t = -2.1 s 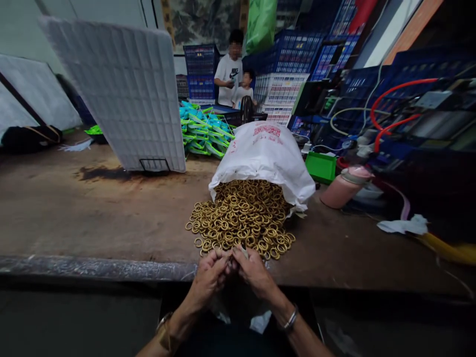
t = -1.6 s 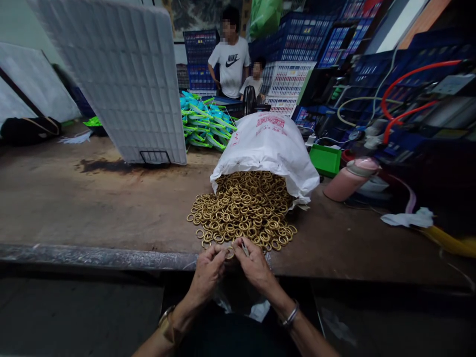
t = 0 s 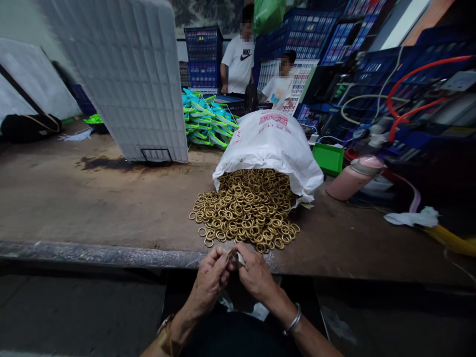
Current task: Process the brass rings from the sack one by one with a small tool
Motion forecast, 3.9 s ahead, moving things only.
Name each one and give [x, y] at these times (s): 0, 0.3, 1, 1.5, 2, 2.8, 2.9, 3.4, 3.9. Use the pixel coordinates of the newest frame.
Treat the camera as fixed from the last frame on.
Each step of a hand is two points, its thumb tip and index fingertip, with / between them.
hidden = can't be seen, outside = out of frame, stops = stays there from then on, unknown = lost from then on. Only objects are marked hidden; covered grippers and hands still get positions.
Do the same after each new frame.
small knife with white-wrapped handle: [239, 258] [234, 259] [209, 243] [227, 232] [239, 230] [243, 226] [244, 232] [234, 237] [239, 223]
handful of brass rings: hidden hidden [189, 281] [196, 260] hidden hidden hidden hidden [216, 249]
brass ring: [232, 256] [225, 257] [197, 265] hidden hidden hidden hidden hidden hidden
brass ring: hidden hidden hidden [213, 234] [224, 236] [231, 235] [232, 235] [229, 235] hidden
left hand: [228, 254]/[227, 261] [229, 255]/[228, 264] [194, 257]/[199, 258] [201, 238]/[202, 241] [222, 232]/[224, 237] [228, 231]/[228, 238] [229, 231]/[227, 236] [230, 232]/[227, 237] [222, 229]/[222, 234]
right hand: [240, 260]/[232, 257] [237, 262]/[230, 259] [218, 248]/[211, 241] [222, 230]/[220, 233] [228, 228]/[228, 234] [235, 225]/[234, 235] [237, 228]/[233, 234] [239, 239]/[233, 239] [232, 224]/[231, 233]

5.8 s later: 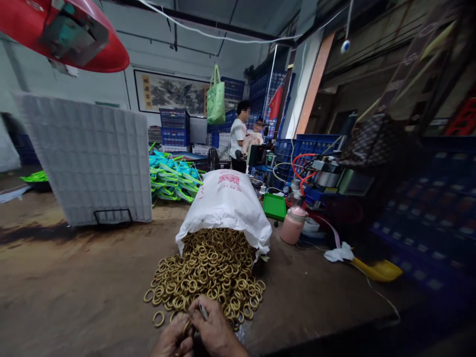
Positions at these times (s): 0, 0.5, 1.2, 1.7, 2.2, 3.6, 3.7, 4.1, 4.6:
small knife with white-wrapped handle: [203, 311] [215, 298] [201, 315] [199, 314] [199, 318] [215, 305] [217, 299] [215, 305] [214, 313]
handful of brass rings: hidden [185, 332] [184, 333] [183, 338] hidden [182, 347] [184, 341] hidden hidden
brass ring: [187, 323] [197, 308] [191, 307] [188, 315] [188, 316] hidden hidden hidden hidden
right hand: [190, 307]/[190, 318] [205, 296]/[202, 304] [209, 314]/[200, 316] [206, 315]/[199, 315] [200, 317]/[198, 317] [208, 304]/[206, 310] [207, 296]/[208, 307] [202, 304]/[205, 315] [200, 312]/[205, 324]

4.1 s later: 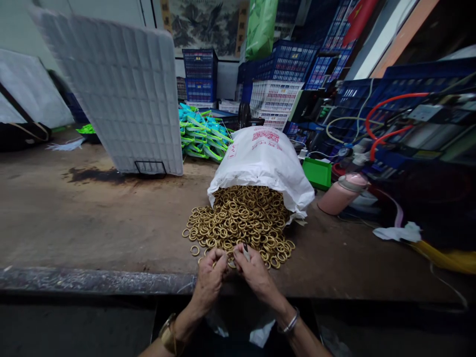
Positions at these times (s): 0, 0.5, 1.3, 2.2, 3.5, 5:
small knife with white-wrapped handle: [246, 253] [245, 259] [241, 267] [235, 269] [249, 265] [230, 276]
brass ring: hidden hidden hidden hidden [235, 271] [224, 277]
left hand: [228, 254]/[227, 263] [233, 264]/[231, 277] [235, 277]/[232, 289] [213, 273]/[213, 276] [236, 272]/[235, 282] [228, 285]/[224, 296]
right hand: [234, 249]/[236, 258] [233, 255]/[236, 265] [247, 275]/[238, 272] [243, 274]/[235, 267] [238, 262]/[239, 274] [235, 280]/[230, 278]

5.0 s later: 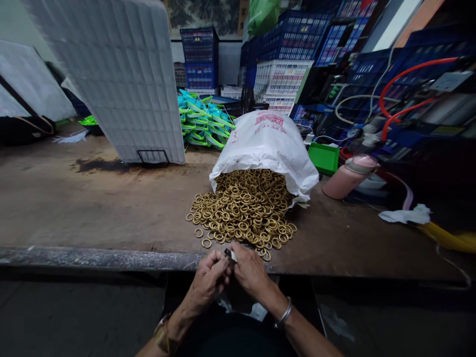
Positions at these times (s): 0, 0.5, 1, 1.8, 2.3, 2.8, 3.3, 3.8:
small knife with white-wrapped handle: [232, 255] [206, 248] [210, 245] [237, 249] [238, 251] [231, 258] [229, 259] [239, 248]
handful of brass rings: hidden [183, 289] [185, 272] [211, 259] [215, 266] [211, 262] [212, 262] [215, 275]
brass ring: [226, 255] [189, 275] hidden hidden hidden hidden hidden hidden
brass ring: hidden hidden hidden [224, 251] [225, 255] [223, 254] [223, 253] [227, 266]
left hand: [229, 261]/[226, 271] [190, 266]/[194, 269] [193, 256]/[192, 255] [225, 253]/[226, 258] [225, 254]/[224, 264] [225, 253]/[223, 262] [223, 256]/[222, 263] [226, 264]/[225, 274]
right hand: [236, 259]/[232, 257] [214, 253]/[207, 237] [218, 251]/[213, 241] [228, 245]/[229, 255] [227, 246]/[230, 257] [235, 265]/[226, 262] [235, 267]/[226, 261] [247, 255]/[239, 249]

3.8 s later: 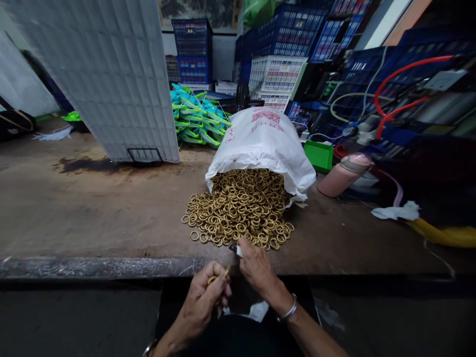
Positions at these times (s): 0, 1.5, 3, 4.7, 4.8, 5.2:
small knife with white-wrapped handle: [237, 250] [247, 250] [249, 262] [269, 249] [273, 249] [284, 256]
handful of brass rings: [213, 282] [224, 261] hidden hidden hidden hidden
brass ring: hidden [235, 245] [237, 258] hidden hidden hidden
left hand: [224, 269]/[224, 279] [233, 242]/[231, 247] [236, 258]/[233, 267] unknown
right hand: [246, 257]/[237, 251] [246, 256]/[238, 253] [244, 260]/[239, 263] [274, 254]/[270, 251] stops

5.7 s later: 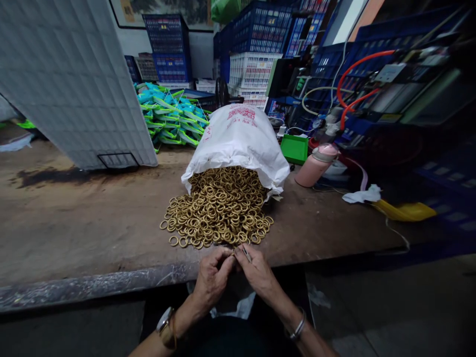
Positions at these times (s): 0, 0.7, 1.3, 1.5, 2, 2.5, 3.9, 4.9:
small knife with white-wrapped handle: [247, 255] [237, 264] [247, 256] [240, 253] [241, 248] [248, 250] [247, 242] [238, 262]
brass ring: hidden hidden hidden hidden hidden [239, 249] [234, 246] [231, 259]
left hand: [236, 257]/[237, 267] [231, 258]/[228, 267] [223, 266]/[226, 275] [216, 265]/[220, 263] [225, 257]/[225, 258] [241, 251]/[238, 245] [234, 245]/[234, 257] [231, 258]/[228, 269]
right hand: [236, 248]/[239, 262] [240, 267]/[232, 267] [247, 257]/[246, 255] [239, 254]/[242, 251] [246, 253]/[241, 247] [253, 250]/[250, 247] [235, 238]/[238, 246] [244, 269]/[232, 265]

